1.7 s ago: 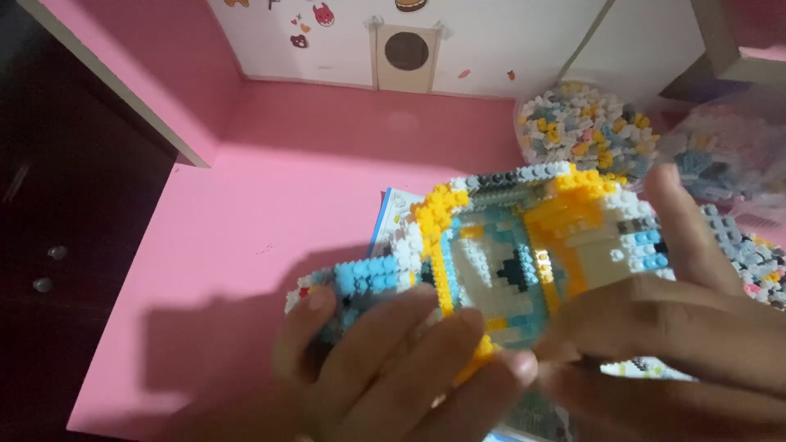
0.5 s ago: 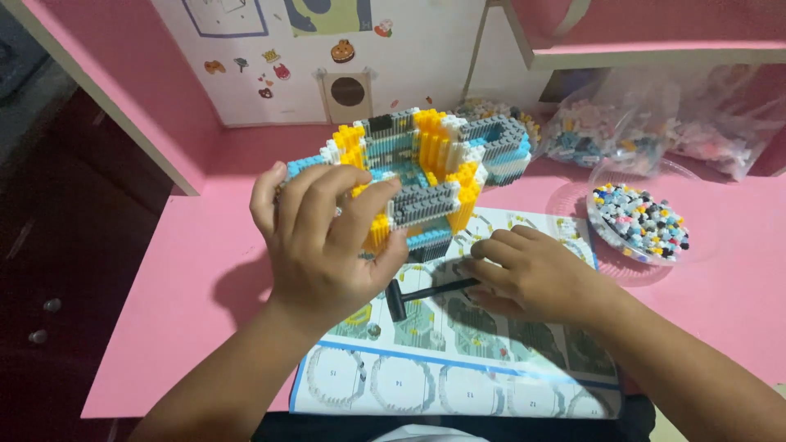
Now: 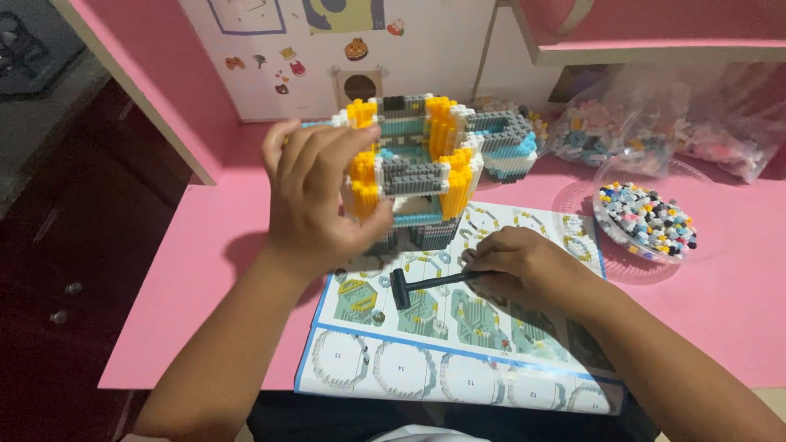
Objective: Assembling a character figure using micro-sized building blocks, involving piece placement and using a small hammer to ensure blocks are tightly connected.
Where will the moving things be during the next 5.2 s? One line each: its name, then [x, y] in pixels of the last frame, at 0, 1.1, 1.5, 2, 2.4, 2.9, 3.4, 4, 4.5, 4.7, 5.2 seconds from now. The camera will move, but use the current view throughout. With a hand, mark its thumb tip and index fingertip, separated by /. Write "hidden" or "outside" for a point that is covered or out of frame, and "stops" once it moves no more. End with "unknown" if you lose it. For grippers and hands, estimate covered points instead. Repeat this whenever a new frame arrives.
multicolored micro-block figure: [409, 169] [399, 166] [400, 166] [399, 166] [400, 166] [405, 165] [402, 165] [406, 164] [402, 162] [401, 162] [399, 157]
small black hammer: [436, 282] [498, 121] [467, 131] [455, 137] [466, 130] [493, 113] [453, 139] [492, 131] [488, 290] stops
gray micro-block strip: hidden [541, 280] [541, 280] [541, 280] [541, 280] [541, 280] [541, 280] [541, 280] [551, 278] [554, 278] [561, 276]
left hand: [384, 193]/[371, 137] [379, 177]/[404, 163] [382, 182]/[404, 167] [379, 181]/[405, 167] [375, 182]/[404, 168] [385, 178]/[355, 147] [390, 176]/[352, 153] [410, 188]/[358, 140] [413, 198]/[374, 144] [408, 201]/[372, 152] [410, 205]/[369, 157]
right hand: [476, 283]/[466, 267] [577, 146]/[552, 118] [548, 145]/[527, 124] [540, 143]/[519, 126] [541, 146]/[521, 126] [566, 140]/[548, 117] [538, 146]/[517, 129] [564, 149]/[545, 132] [538, 291]/[530, 280] [526, 309]/[513, 285] [559, 288]/[556, 275]

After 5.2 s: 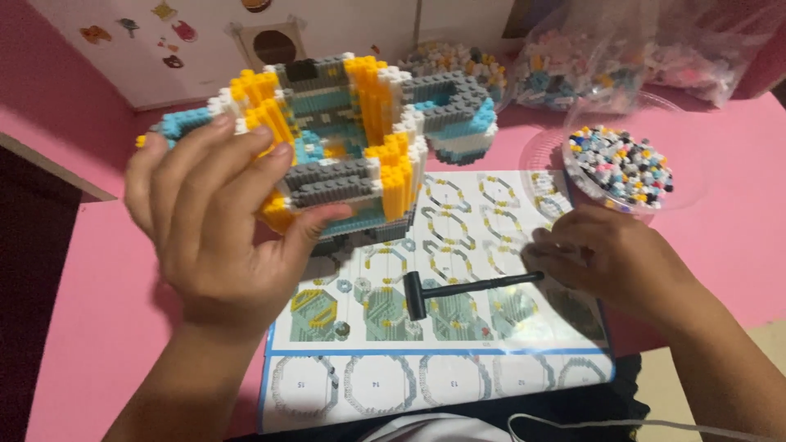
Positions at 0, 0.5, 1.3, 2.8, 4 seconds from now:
multicolored micro-block figure: [327, 153] [347, 176] [336, 189] [339, 185] [317, 161]
gray micro-block strip: [540, 249] [507, 226] [396, 251] [393, 251] [331, 179]
left hand: [353, 216]/[285, 159] [361, 229]/[333, 218] [310, 244]/[340, 255] [342, 232]/[339, 252] [404, 181]/[366, 179]
right hand: [540, 261]/[535, 245] [512, 242]/[507, 222] [439, 264]/[409, 248] [431, 268]/[405, 252] [428, 156]/[365, 169]

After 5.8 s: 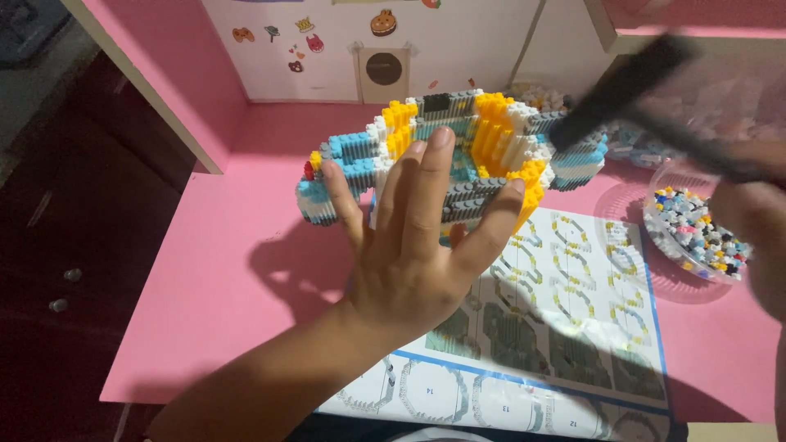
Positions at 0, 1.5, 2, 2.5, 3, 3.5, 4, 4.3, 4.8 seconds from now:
multicolored micro-block figure: [454, 169] [453, 173] [453, 174] [460, 172] [468, 169] [475, 165] stops
small black hammer: [682, 138] [618, 149] [625, 150] [604, 150] [584, 151] [612, 129] [626, 122] [703, 32] [595, 149]
left hand: [504, 195]/[516, 181] [506, 191]/[515, 186] [502, 189]/[516, 185] [448, 198]/[434, 171] [463, 198]/[438, 172] [491, 222]/[440, 172] [489, 218]/[444, 168] [457, 198]/[444, 164] [454, 197]/[446, 167]
right hand: [727, 206]/[730, 212] [696, 165]/[649, 157] [689, 184]/[677, 160] unknown

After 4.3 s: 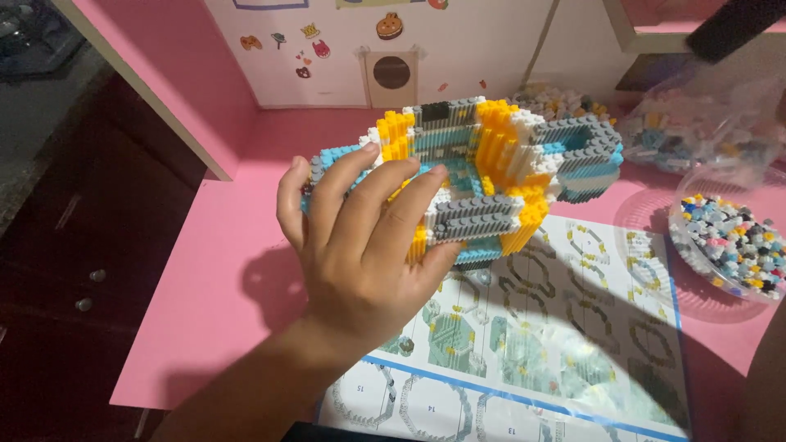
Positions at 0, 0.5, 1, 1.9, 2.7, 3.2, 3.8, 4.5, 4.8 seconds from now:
multicolored micro-block figure: [467, 180] [467, 182] [465, 183] [465, 173] [462, 176] [464, 178] [462, 187] [467, 196] [449, 177]
small black hammer: [731, 27] [611, 154] [601, 154] [607, 171] [643, 159] [597, 177] [602, 314] [521, 299] [520, 308]
left hand: [451, 212]/[434, 179] [446, 213]/[436, 182] [446, 213]/[436, 181] [484, 238]/[427, 239] [481, 240]/[446, 221] [485, 244]/[450, 223] [365, 184]/[388, 104] [451, 226]/[487, 176] [438, 169]/[444, 111]
right hand: [685, 153]/[650, 139] [672, 147]/[642, 146] [664, 146]/[640, 149] [666, 161]/[630, 157] [682, 140]/[686, 149] [639, 172]/[606, 170] [657, 277]/[653, 287] [556, 231]/[563, 223] [551, 225]/[552, 190]

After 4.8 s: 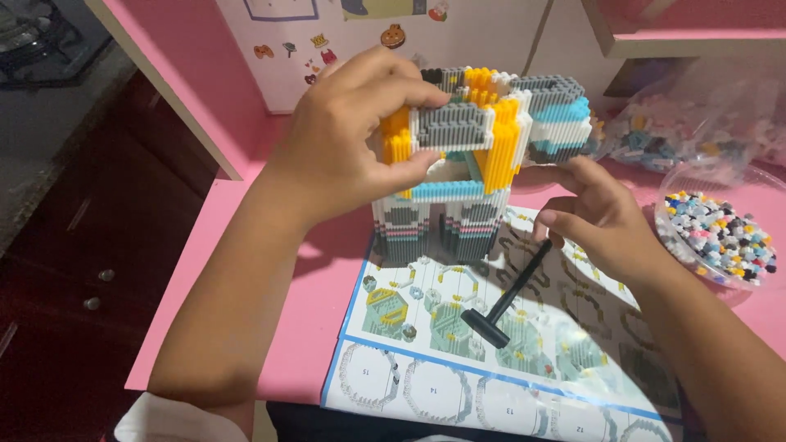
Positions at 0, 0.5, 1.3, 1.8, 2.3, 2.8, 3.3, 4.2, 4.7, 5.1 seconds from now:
multicolored micro-block figure: [446, 162] [447, 157] [446, 155] [447, 155] [449, 156] [449, 159] [450, 159] [449, 158] [456, 172] [461, 180]
small black hammer: [513, 291] [511, 293] [512, 290] [514, 297] [601, 35] [516, 59] [509, 64] [691, 7] [539, 279] [529, 269]
left hand: [436, 155]/[441, 101] [436, 140]/[431, 85] [438, 126]/[413, 81] [425, 129]/[408, 61] [433, 142]/[406, 78] [429, 145]/[408, 88] [430, 139]/[404, 89] [427, 139]/[418, 71] [451, 211]/[426, 155] [439, 261]/[439, 160]
right hand: [541, 212]/[541, 180] [544, 217]/[547, 166] [543, 218]/[544, 155] [546, 277]/[532, 265] [691, 110]/[655, 83] [613, 89]/[593, 56] [604, 78]/[579, 53] [733, 78]/[703, 94] [586, 264]/[567, 275] [563, 247]/[557, 234]

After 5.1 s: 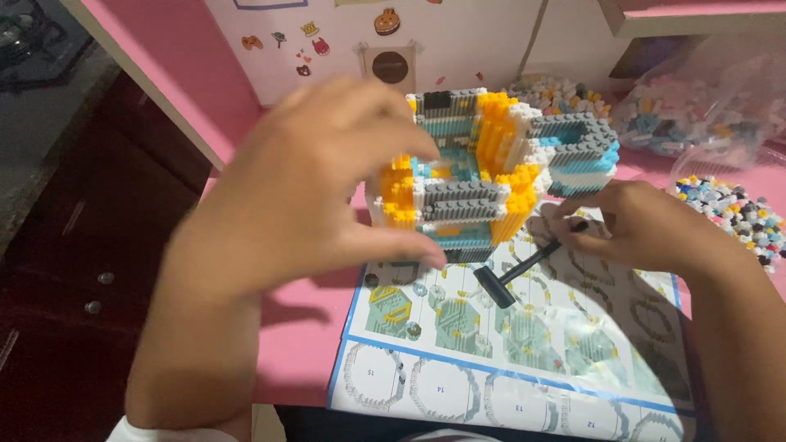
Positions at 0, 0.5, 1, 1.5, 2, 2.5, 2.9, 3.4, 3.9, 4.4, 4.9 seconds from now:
tiny gray micro block: hidden hidden hidden hidden hidden hidden hidden hidden outside [742, 177] [707, 189]
left hand: [436, 267]/[433, 159] [353, 271]/[348, 234] [420, 263]/[419, 206] [417, 256]/[416, 205] [388, 210]/[430, 177] [317, 268]/[350, 172] [468, 233]/[484, 179] [466, 233]/[485, 180] [466, 234]/[482, 183] [466, 234]/[486, 183] [484, 224]/[489, 187]
right hand: [565, 239]/[559, 226] [582, 211]/[566, 164] [501, 243]/[491, 215] [504, 243]/[485, 214] [506, 262]/[489, 206] [602, 243]/[570, 217] outside [746, 192]/[745, 192] outside [727, 188]/[763, 170] [684, 205]/[739, 188]

